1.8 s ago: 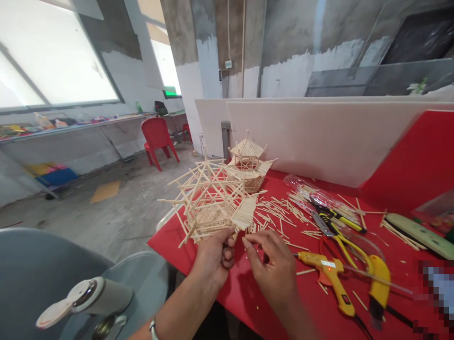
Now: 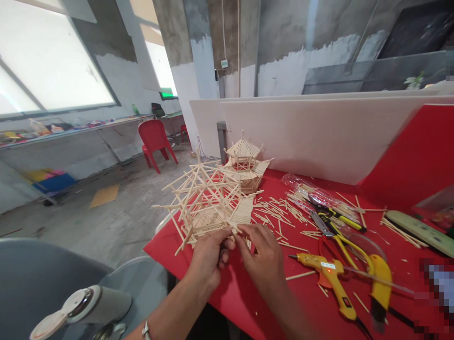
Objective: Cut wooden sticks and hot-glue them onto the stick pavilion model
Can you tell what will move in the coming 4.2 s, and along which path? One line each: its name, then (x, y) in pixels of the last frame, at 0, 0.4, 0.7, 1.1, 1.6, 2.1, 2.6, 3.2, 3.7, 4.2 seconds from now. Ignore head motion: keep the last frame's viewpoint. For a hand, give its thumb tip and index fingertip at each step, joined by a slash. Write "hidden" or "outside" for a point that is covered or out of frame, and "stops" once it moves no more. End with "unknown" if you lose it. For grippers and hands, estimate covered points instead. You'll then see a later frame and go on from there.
yellow hot glue gun: (328, 269) (328, 269) (328, 269) (328, 269) (329, 269) (328, 268) (340, 244) (263, 210) (257, 211) (254, 211)
right hand: (241, 235)/(237, 228) (242, 235)/(237, 228) (241, 236)/(237, 228) (274, 237)/(272, 228) (332, 268)/(340, 278) (327, 285)/(336, 288) (333, 266)/(339, 263) (269, 224)/(280, 211) (269, 225)/(274, 212) (267, 223)/(271, 212)

